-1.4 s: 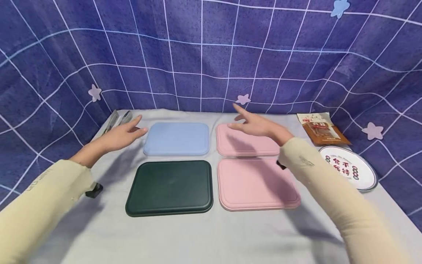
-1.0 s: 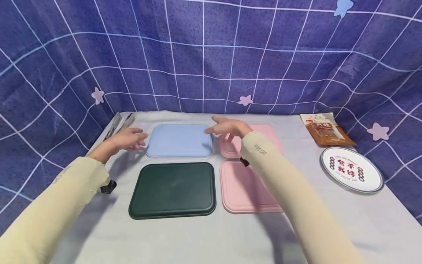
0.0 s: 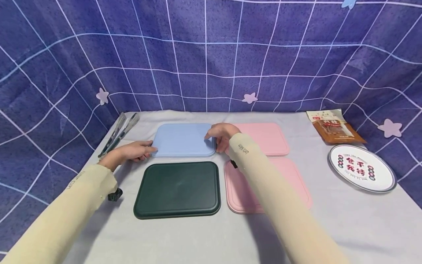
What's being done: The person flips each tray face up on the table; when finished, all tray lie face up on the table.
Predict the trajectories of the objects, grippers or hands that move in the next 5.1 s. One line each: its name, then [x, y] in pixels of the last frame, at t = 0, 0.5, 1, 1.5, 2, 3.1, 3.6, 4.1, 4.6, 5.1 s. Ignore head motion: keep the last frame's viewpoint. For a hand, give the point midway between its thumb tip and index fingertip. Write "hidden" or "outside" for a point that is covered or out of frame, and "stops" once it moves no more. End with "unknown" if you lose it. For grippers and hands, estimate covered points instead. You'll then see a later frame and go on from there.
light blue tray: [185, 140] [185, 140] [184, 140] [184, 136] [183, 132] [185, 123] [189, 123] [192, 125] [196, 124] [202, 123]
left hand: [150, 144] [149, 144] [148, 141] [150, 135] [151, 126] [157, 111] [165, 109] [170, 107] [175, 105] [187, 103]
right hand: [205, 135] [208, 136] [209, 139] [209, 133] [209, 133] [201, 120] [173, 90] [172, 93] [176, 94] [183, 91]

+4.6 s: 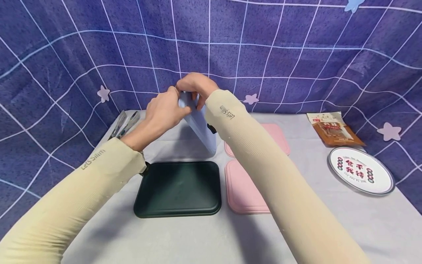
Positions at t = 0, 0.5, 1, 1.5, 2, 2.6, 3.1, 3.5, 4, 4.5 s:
light blue tray: [198, 124] [205, 122] [222, 115] [227, 113] [210, 106] [194, 106] [188, 112] [186, 112] [185, 118] [189, 122]
left hand: [178, 104] [190, 103] [186, 115] [178, 123] [172, 118] [152, 113] [146, 113] [144, 115] [144, 119] [149, 125]
right hand: [179, 93] [186, 90] [219, 80] [243, 86] [234, 87] [226, 96] [221, 107] [219, 109] [218, 117] [216, 118]

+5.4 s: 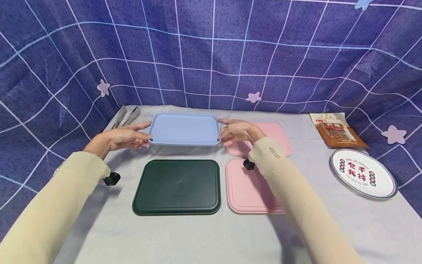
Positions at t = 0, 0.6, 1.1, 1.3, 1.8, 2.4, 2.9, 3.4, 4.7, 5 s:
light blue tray: [185, 130] [184, 136] stops
left hand: [146, 129] [148, 137] [147, 140] [147, 140] [148, 141] [148, 141] [149, 140] [149, 140] [205, 120] [221, 132]
right hand: [214, 128] [212, 133] [213, 135] [213, 135] [213, 136] [213, 137] [213, 137] [213, 137] [276, 129] [280, 136]

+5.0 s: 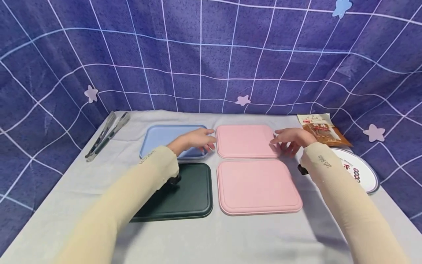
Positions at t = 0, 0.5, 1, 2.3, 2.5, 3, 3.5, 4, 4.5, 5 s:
pink tray: [247, 141] [247, 141] [247, 141] [250, 134] [251, 133] [253, 131] [255, 130] [254, 128] [254, 130] [254, 133]
left hand: [211, 135] [214, 151] [216, 148] [227, 132] [229, 131] [231, 127] [234, 123] [235, 125] [234, 119] [232, 118]
right hand: [269, 137] [267, 140] [270, 141] [273, 141] [273, 141] [274, 141] [274, 142] [262, 122] [229, 102] [233, 109]

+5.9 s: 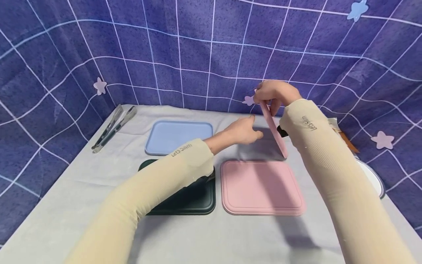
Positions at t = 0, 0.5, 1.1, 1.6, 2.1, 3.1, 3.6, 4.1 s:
pink tray: [273, 128] [287, 118] [304, 122] [293, 121] [274, 122] [258, 130] [254, 137] [252, 139]
left hand: [254, 122] [246, 133] [243, 138] [247, 135] [232, 119] [222, 124] [220, 134] [220, 141]
right hand: [253, 100] [276, 85] [310, 87] [314, 102] [302, 113] [285, 132] [280, 139] [277, 142]

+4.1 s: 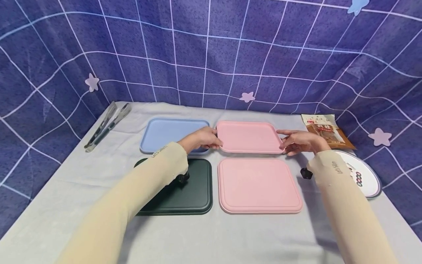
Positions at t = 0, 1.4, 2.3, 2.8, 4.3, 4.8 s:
left hand: [216, 139] [215, 140] [215, 141] [203, 130] [126, 182] [123, 181]
right hand: [275, 139] [274, 140] [274, 141] [277, 136] [198, 171] [201, 170]

